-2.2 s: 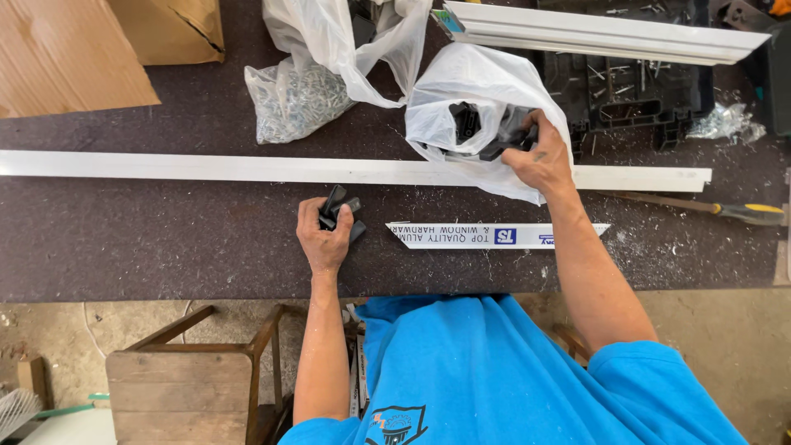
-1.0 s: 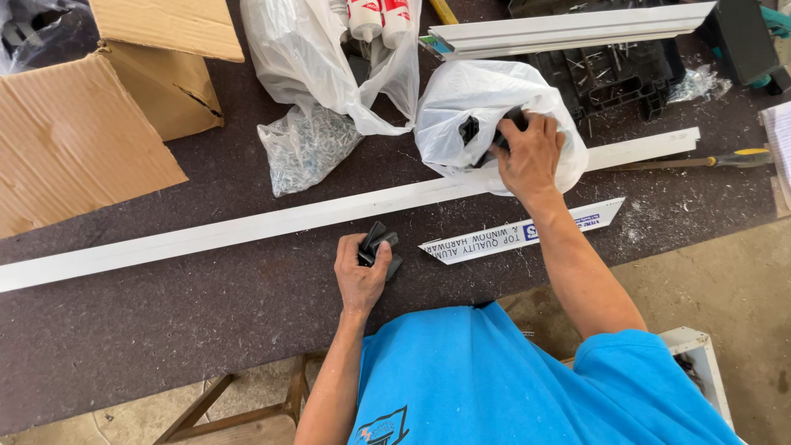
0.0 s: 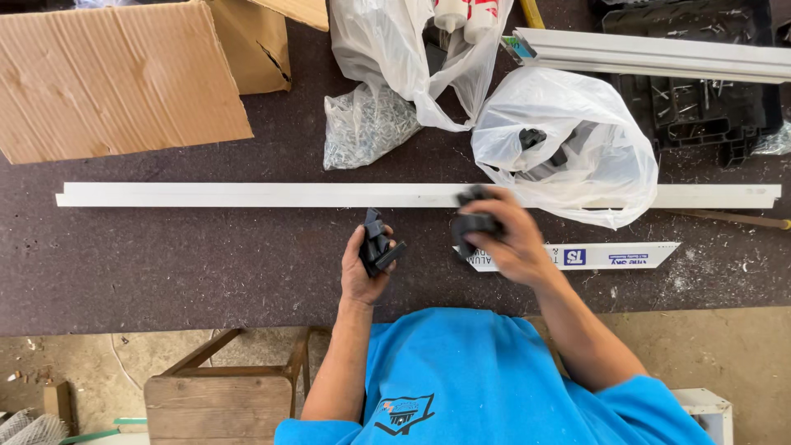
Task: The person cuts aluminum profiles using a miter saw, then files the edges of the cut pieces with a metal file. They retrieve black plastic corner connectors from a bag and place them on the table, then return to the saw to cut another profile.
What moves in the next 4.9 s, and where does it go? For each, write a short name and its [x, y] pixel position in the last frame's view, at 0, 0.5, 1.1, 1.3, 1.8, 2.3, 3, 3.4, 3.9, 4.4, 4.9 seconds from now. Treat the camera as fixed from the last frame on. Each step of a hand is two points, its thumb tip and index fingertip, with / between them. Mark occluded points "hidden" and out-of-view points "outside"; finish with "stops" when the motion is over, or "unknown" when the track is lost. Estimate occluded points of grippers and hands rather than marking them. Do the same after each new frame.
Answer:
handful of black corner connectors: [378, 244] [382, 232] [393, 154] [396, 139] [384, 146] [402, 151] [394, 156] [397, 158] [397, 150] stops
handful of black corner connectors: [473, 222] [434, 157] [443, 155] stops
single black corner connector: hidden hidden hidden hidden [549, 157] [600, 154] hidden hidden hidden hidden hidden
white plastic bag of black parts: [565, 146] [565, 146] [565, 146] [565, 146] [565, 146] [565, 146] [565, 146] [565, 146] [572, 144] [537, 133] [544, 128]
long white aluminum profile: [418, 195] [418, 195] [428, 200] [428, 200] [439, 203] stops
left hand: [359, 228]/[377, 225] [358, 215]/[379, 211] [390, 149]/[386, 142] [400, 141]/[382, 121] [375, 136]/[368, 120] [409, 157]/[391, 133] [367, 137]/[372, 126] [377, 142]/[372, 126] [517, 173]/[545, 122] [486, 153]/[501, 118] [503, 160]/[515, 132]
right hand: [473, 230]/[476, 206] [446, 179]/[472, 129] [446, 200]/[453, 180] [452, 202]/[455, 189] [554, 160]/[555, 140] [605, 158]/[616, 136] [492, 151]/[491, 122] [555, 209]/[559, 207] [495, 236]/[498, 233] [505, 235]/[516, 218] [509, 219]/[524, 184]

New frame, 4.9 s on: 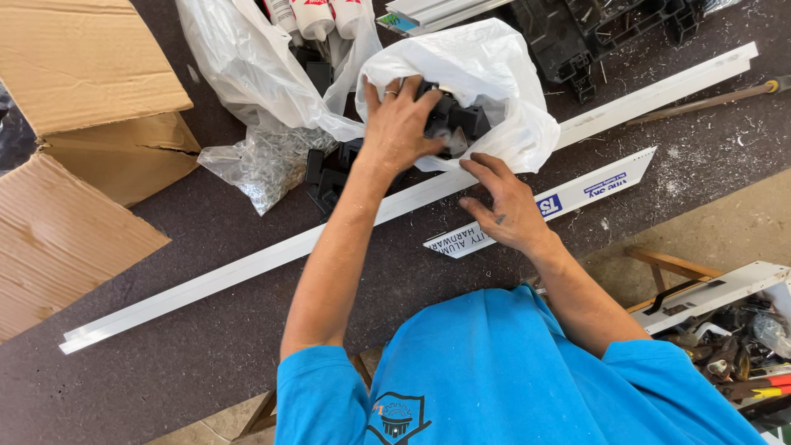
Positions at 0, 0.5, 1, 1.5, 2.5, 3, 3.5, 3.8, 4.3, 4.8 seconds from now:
short mitered profile with printed label: [544, 205] [544, 205] [544, 205] [544, 205] [549, 205] [546, 207] [527, 230] [542, 231] [537, 239] [523, 226]
black plastic block fitting: hidden hidden hidden hidden [344, 221] [332, 217] [392, 244] [400, 252] [397, 260] hidden
small black plastic fitting: hidden hidden [471, 155] [493, 168] hidden hidden hidden [552, 257] [538, 257] [571, 244]
left hand: [437, 141]/[437, 108] [393, 131]/[403, 119] [411, 143]/[436, 140] [382, 140]/[382, 98] [350, 233]/[329, 220] [339, 227]/[332, 221] [388, 265]/[393, 248] [395, 266]/[398, 252] [397, 268]/[388, 247] [480, 247]/[450, 201]
right hand: [461, 203]/[462, 162] [462, 205]/[464, 167] [469, 196]/[474, 157] [474, 177]/[472, 157] [490, 248]/[500, 212] [487, 250]/[496, 216] [511, 265]/[509, 217] [507, 263]/[535, 229] [509, 249]/[526, 247] [554, 242]/[573, 229]

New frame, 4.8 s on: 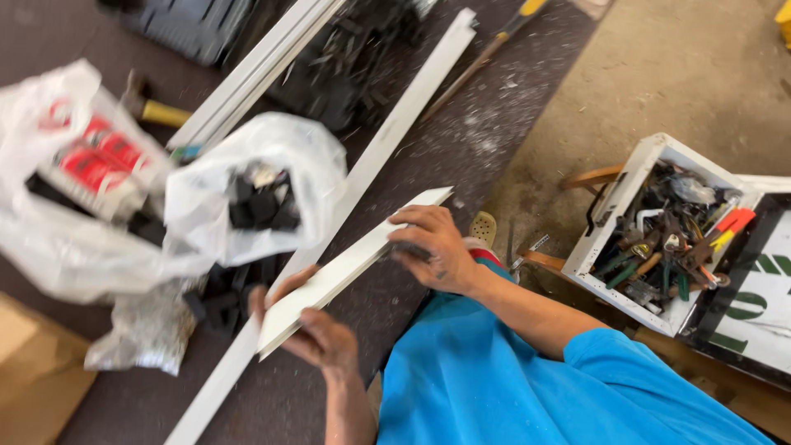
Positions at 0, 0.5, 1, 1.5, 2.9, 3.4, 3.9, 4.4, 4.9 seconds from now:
short mitered profile with printed label: [351, 266] [497, 106] outside outside outside outside outside outside outside
small black plastic fitting: [409, 251] [577, 194] [672, 168] hidden hidden hidden hidden hidden hidden
left hand: [304, 311]/[266, 288] [509, 121]/[468, 96] outside outside outside outside outside outside outside
right hand: [401, 256]/[398, 241] [571, 192]/[568, 189] [667, 163]/[664, 161] [718, 92]/[720, 101] outside outside outside outside outside

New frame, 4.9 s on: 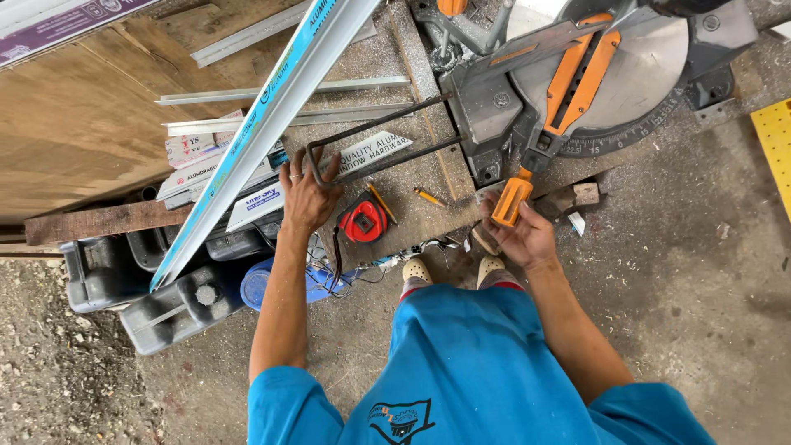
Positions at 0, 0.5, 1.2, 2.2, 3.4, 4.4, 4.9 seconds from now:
left hand: [342, 188]/[338, 151] [322, 199]/[302, 170] [499, 203]/[483, 205] [490, 212]/[492, 218] [415, 119]/[391, 108] [409, 119]/[393, 105] [410, 123]/[389, 107]
right hand: [523, 202]/[503, 190] [522, 196]/[501, 189] [518, 192]/[507, 187] [501, 192]/[507, 177] [569, 180]/[559, 189] [637, 213]/[630, 204] [647, 203]/[622, 199]

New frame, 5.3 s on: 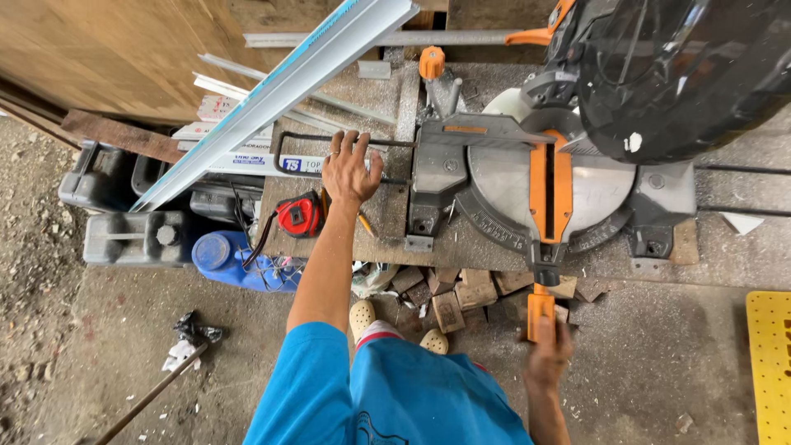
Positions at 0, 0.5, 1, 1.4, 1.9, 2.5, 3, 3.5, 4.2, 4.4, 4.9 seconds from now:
long aluminum profile with blue film: [278, 93] [278, 93] [278, 93] [278, 93] [277, 92] [111, 5] [202, 14] [284, 81] [272, 79] stops
thin white aluminum strip: [303, 90] [303, 90] [303, 90] [303, 90] [303, 90] [309, 113] [268, 134] [284, 179] [265, 204] [315, 227] [386, 275]
thin white aluminum strip: [294, 114] [294, 114] [294, 114] [294, 114] [294, 114] [300, 114] [254, 132] [276, 183] [265, 208] [318, 232] [420, 313]
left hand: [374, 154]/[366, 134] [371, 154]/[363, 134] [380, 152]/[367, 133] [359, 141]/[319, 104] [291, 109]/[280, 65] [140, 10]/outside [213, 41]/outside [297, 88]/[298, 46] [253, 217]/[263, 207] [292, 237]/[288, 240] [384, 282]/[385, 265]
right hand: [547, 320]/[546, 312] [541, 315]/[537, 303] [516, 314]/[558, 282] [529, 302]/[543, 279] [426, 224]/[441, 216] [322, 123]/[325, 114] [287, 130]/[275, 123] [304, 190]/[303, 183] [319, 197]/[350, 171] [349, 225]/[355, 212] [486, 305]/[487, 303]

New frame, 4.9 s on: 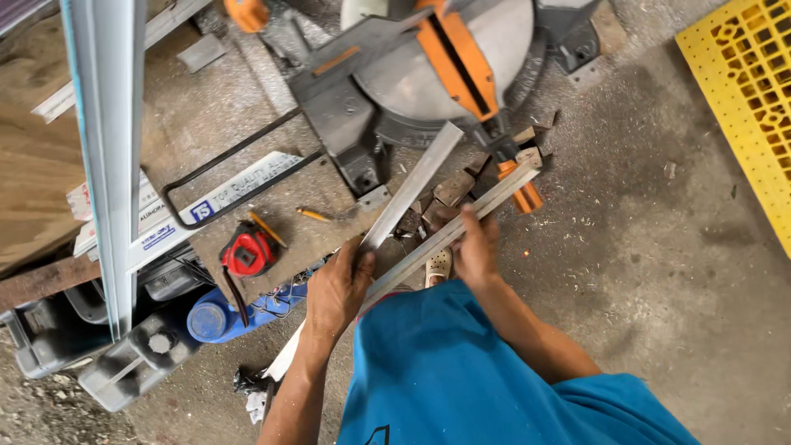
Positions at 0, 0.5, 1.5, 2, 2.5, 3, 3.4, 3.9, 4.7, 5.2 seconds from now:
thin white aluminum strip: [367, 247] [415, 224] [439, 277] [443, 272] [443, 269] [450, 282] [448, 292] [442, 296] [434, 296] [436, 300]
thin white aluminum strip: [420, 256] [457, 258] [453, 283] [454, 277] [453, 273] [462, 286] [458, 296] [452, 300] [444, 300] [445, 305]
left hand: [370, 258]/[360, 241] [409, 233]/[412, 204] [428, 303]/[414, 267] [426, 301]/[411, 265] [427, 301]/[409, 266] [429, 313]/[416, 276] [429, 319]/[419, 284] [421, 321]/[417, 289] stops
right hand: [471, 209]/[471, 206] [479, 212]/[475, 208] [491, 253]/[462, 237] [496, 264]/[453, 250] [473, 268]/[448, 242] [495, 263]/[519, 216] [487, 274]/[514, 235] [475, 278]/[506, 245] [479, 267]/[505, 226] [479, 276]/[506, 243]

